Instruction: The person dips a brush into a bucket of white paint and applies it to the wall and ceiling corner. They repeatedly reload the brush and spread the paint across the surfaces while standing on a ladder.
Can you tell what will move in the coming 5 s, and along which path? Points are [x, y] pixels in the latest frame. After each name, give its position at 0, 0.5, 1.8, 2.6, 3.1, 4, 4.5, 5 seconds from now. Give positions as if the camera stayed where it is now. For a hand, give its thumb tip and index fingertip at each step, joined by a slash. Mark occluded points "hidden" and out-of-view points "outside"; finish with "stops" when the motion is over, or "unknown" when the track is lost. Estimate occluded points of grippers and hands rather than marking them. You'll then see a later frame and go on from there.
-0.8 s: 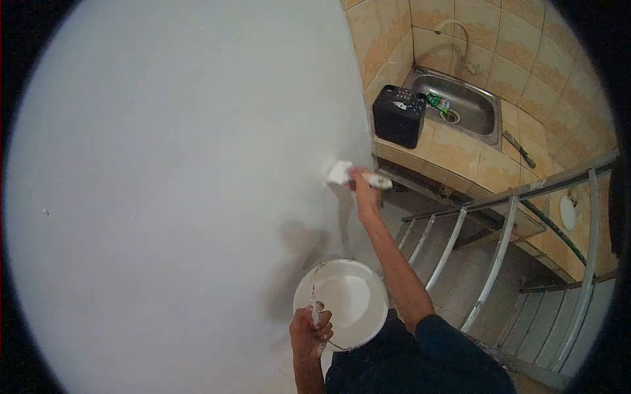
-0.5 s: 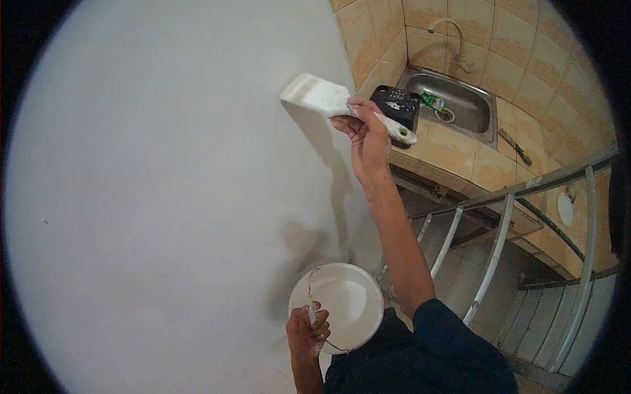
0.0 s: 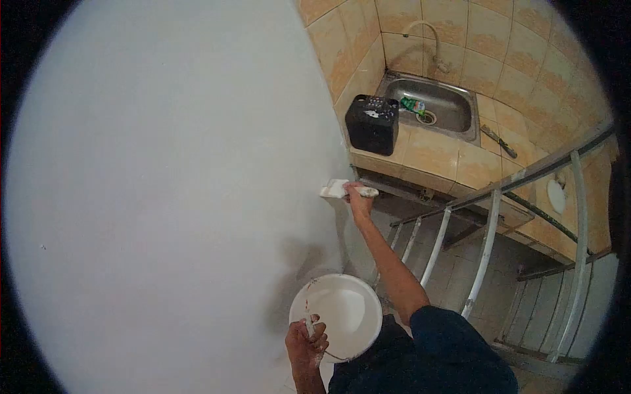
white paintbrush: [347, 190] [343, 158] [326, 204] [326, 220] [325, 252] [303, 278] [183, 301] [259, 306]
white paint bucket: [336, 317] [336, 312] [328, 313] [304, 331] [296, 347] [285, 372] [284, 375] [282, 384]
left hand: [301, 321]/[315, 319] [300, 319]/[317, 316] [299, 320]/[312, 320] [283, 333]/[294, 335] [279, 346]/[288, 349] [278, 362]/[283, 366] [276, 364]/[285, 368] [277, 371]/[282, 377]
right hand: [346, 184]/[346, 183] [350, 155]/[344, 153] [326, 204]/[323, 203] [323, 219]/[322, 219] [329, 250]/[327, 247] [305, 273]/[305, 270] [200, 315]/[191, 305] [256, 301]/[256, 298]

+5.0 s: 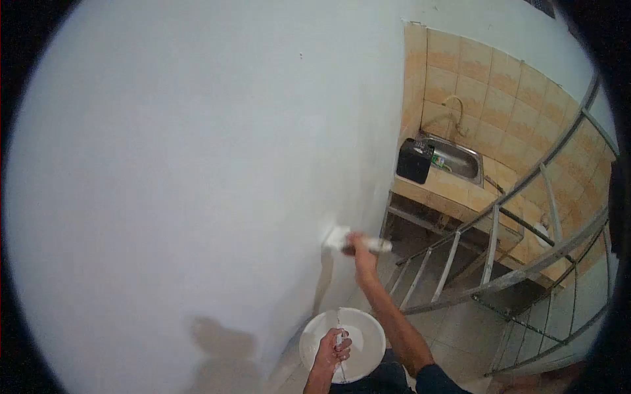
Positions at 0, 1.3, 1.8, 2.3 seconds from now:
white paint bucket: [342, 345] hidden hidden outside

